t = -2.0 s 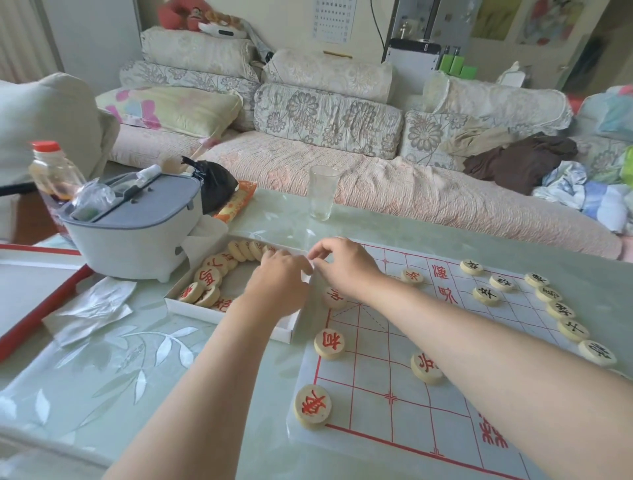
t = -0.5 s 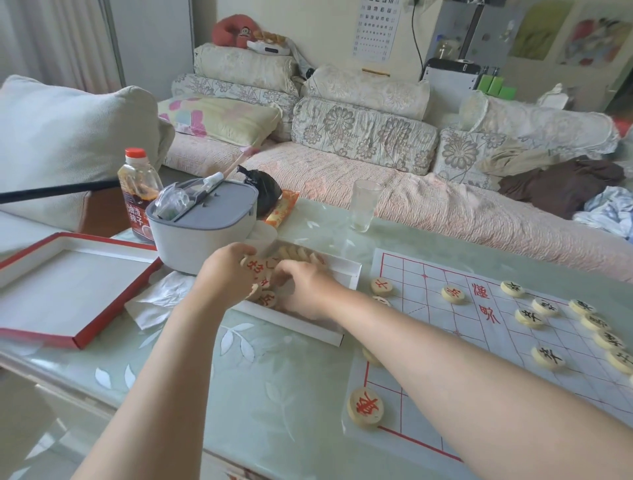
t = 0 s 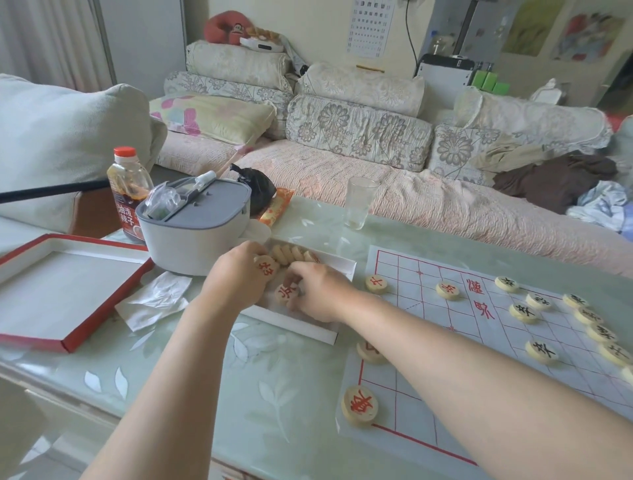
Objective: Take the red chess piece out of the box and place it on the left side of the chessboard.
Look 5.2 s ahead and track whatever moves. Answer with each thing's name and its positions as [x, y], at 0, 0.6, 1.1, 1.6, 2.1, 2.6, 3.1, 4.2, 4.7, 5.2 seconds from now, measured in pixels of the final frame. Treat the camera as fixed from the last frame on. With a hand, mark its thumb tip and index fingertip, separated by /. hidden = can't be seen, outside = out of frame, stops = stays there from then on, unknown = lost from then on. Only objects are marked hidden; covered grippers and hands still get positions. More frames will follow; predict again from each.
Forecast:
round wooden red soldier piece (兵): [287, 293] [461, 310] [458, 329] stops
round wooden red cannon piece (炮): [264, 267] [405, 300] [445, 315] [438, 320] [430, 373] [426, 389] hidden hidden [432, 394] [432, 394]
round wooden red horse piece (马): [257, 278] [257, 278] [257, 278] [257, 278] [257, 278] [257, 278] hidden [300, 297] [365, 252] [378, 257]
round wooden red chariot piece (车): [243, 295] [243, 295] [243, 295] [243, 295] [243, 295] [243, 295] hidden hidden [308, 277] [343, 268]
left hand: [254, 264]/[266, 251] [404, 306]/[415, 290] [467, 322]/[455, 306] [445, 318]/[450, 316] [389, 344]/[394, 336] [390, 345]/[393, 331] [246, 292]/[261, 278] [257, 288]/[261, 282] [307, 264]/[306, 265] [343, 260]/[340, 256]
right hand: [285, 302]/[285, 283] [459, 319]/[463, 306] [462, 327]/[463, 325] [448, 341]/[446, 315] [442, 392]/[441, 368] [424, 384]/[420, 371] [321, 301]/[306, 293] [292, 300]/[295, 288] [361, 260]/[365, 248] [373, 256]/[379, 253]

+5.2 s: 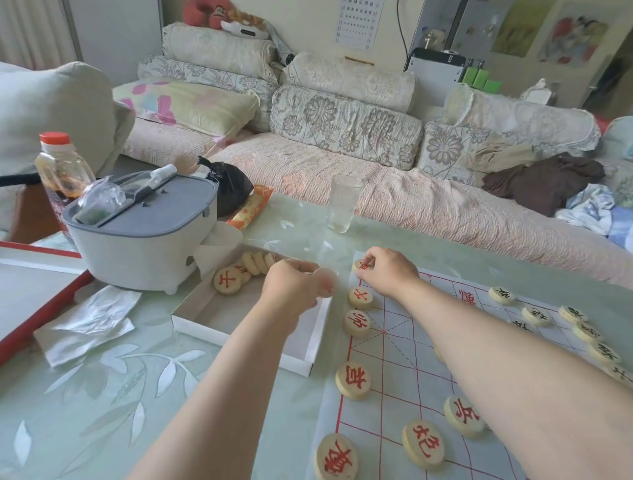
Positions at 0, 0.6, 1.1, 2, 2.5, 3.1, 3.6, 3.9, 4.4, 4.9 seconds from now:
round wooden red chariot piece (车): [322, 282] [333, 280] [376, 249] [368, 253] stops
round wooden red elephant piece (相): hidden hidden hidden hidden hidden [256, 274] [241, 284] [245, 283] [313, 295] [366, 334]
round wooden red horse piece (马): hidden hidden hidden hidden hidden hidden [273, 263] [278, 266] [355, 273] [373, 379]
left hand: [322, 273]/[319, 268] [329, 270]/[325, 277] [329, 302]/[332, 295] [315, 289]/[316, 277] [263, 293]/[266, 273] [258, 269]/[253, 273] [236, 273]/[243, 274] [239, 275]/[249, 278] [302, 282]/[302, 287] [350, 310]/[344, 318]
right hand: [358, 265]/[364, 262] [324, 288]/[330, 274] [367, 251]/[377, 248] [344, 237]/[339, 239] [278, 279]/[279, 255] [262, 295]/[252, 249] [277, 274]/[266, 248] [284, 275]/[280, 255] [351, 294]/[358, 266] [379, 409]/[366, 361]

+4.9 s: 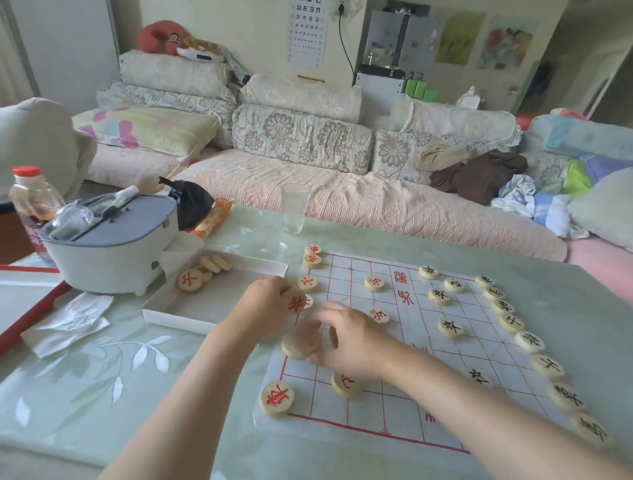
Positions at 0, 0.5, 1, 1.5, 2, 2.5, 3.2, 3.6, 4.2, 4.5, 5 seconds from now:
round wooden red elephant piece (相): [296, 302] [272, 317] [312, 313] [330, 323] [328, 283] [311, 260] [310, 267] stops
round wooden red horse piece (马): [306, 336] [284, 366] stops
round wooden red advisor piece (士): [190, 280] [190, 280] [190, 280] [190, 280] [190, 280] [190, 280] [190, 280] [200, 286] [214, 294] [216, 296] [250, 277]
round wooden red soldier piece (兵): hidden hidden hidden hidden hidden hidden hidden hidden [228, 280] [228, 284] [269, 266]
left hand: [287, 288]/[285, 296] [265, 303]/[267, 302] [306, 304]/[307, 307] [306, 337]/[306, 327] [297, 294]/[304, 285] [298, 298]/[304, 294] [232, 276]/[238, 263] [182, 289]/[198, 272] [206, 291]/[208, 278] [210, 290]/[210, 278] [251, 273]/[255, 267]
right hand: [308, 356]/[299, 324] [286, 376]/[273, 341] [308, 333]/[313, 312] [322, 331]/[330, 321] [319, 282]/[328, 279] [303, 268]/[312, 264] [261, 254]/[254, 252] [221, 267]/[204, 242] [235, 286]/[228, 278] [220, 290]/[223, 274] [258, 279]/[265, 259]

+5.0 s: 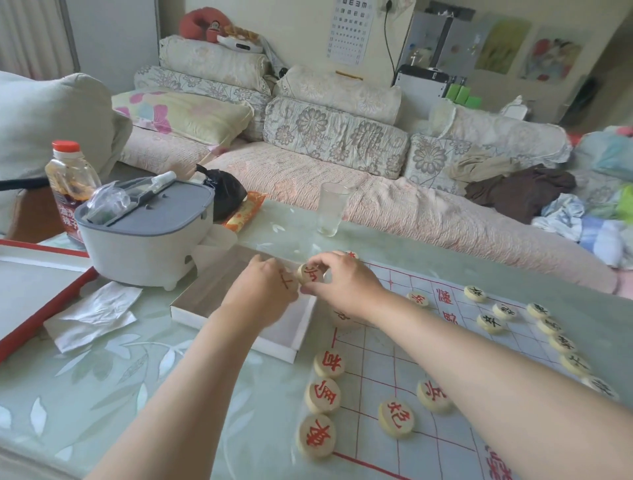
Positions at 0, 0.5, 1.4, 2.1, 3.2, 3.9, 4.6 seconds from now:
round wooden red advisor piece (士): [288, 282] [371, 306] [368, 297] [340, 302] [337, 336] stops
round wooden red soldier piece (兵): [311, 273] [426, 281] hidden [414, 276] stops
round wooden red soldier piece (兵): hidden [281, 274] [281, 274] [281, 274] [281, 274] [279, 290] [404, 337]
round wooden red cannon piece (炮): hidden [242, 289] [242, 289] [242, 289] hidden hidden [346, 302]
left hand: [293, 279]/[296, 272] [381, 321]/[382, 291] [382, 311]/[378, 283] [358, 307]/[349, 292] [240, 289]/[246, 281] [252, 294]/[251, 288] [348, 311]/[356, 286]
right hand: [300, 287]/[306, 265] [419, 289]/[429, 277] [391, 268]/[390, 274] [346, 320]/[354, 306] [296, 283]/[285, 279] [278, 294]/[272, 283] [395, 351]/[394, 322]

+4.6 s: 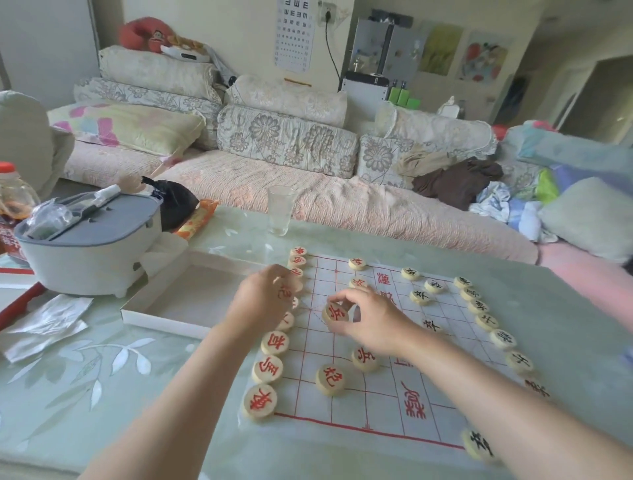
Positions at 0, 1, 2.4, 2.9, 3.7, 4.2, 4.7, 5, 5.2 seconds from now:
round wooden red soldier piece (兵): [335, 313] [371, 423] stops
round wooden red cannon piece (炮): [285, 289] [344, 338] [335, 269] stops
left hand: [286, 296]/[292, 274] [348, 346]/[346, 325] [289, 312]/[305, 307] [309, 313]/[317, 305] [346, 389]/[350, 354] [345, 392]/[350, 351] [348, 390]/[351, 356] [347, 397]/[352, 356] [347, 398]/[353, 357]
right hand: [324, 323]/[326, 300] [372, 376]/[372, 351] [329, 267]/[336, 265] [338, 283]/[335, 278] [370, 366]/[354, 331] [364, 366]/[353, 331] [362, 367]/[353, 332] [361, 367]/[354, 331] [365, 371]/[362, 327]

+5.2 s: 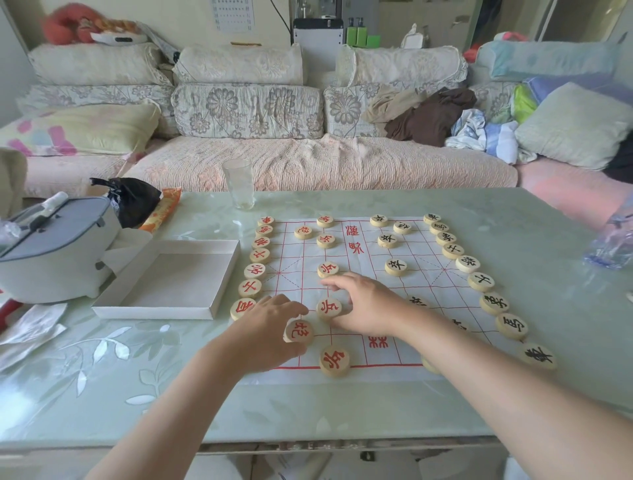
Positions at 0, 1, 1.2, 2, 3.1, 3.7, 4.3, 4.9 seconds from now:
left hand: [308, 342]/[312, 307] [329, 372]/[332, 349] [328, 370]/[329, 342] [215, 375]/[223, 343] [216, 376]/[225, 341] [210, 349]/[210, 322] [228, 340]/[232, 317] [224, 339]/[229, 319]
right hand: [324, 317]/[321, 278] [332, 376]/[327, 347] [329, 373]/[325, 337] [209, 376]/[228, 346] [213, 373]/[229, 353] [234, 340]/[236, 322] [240, 331]/[236, 322] [246, 330]/[233, 320]

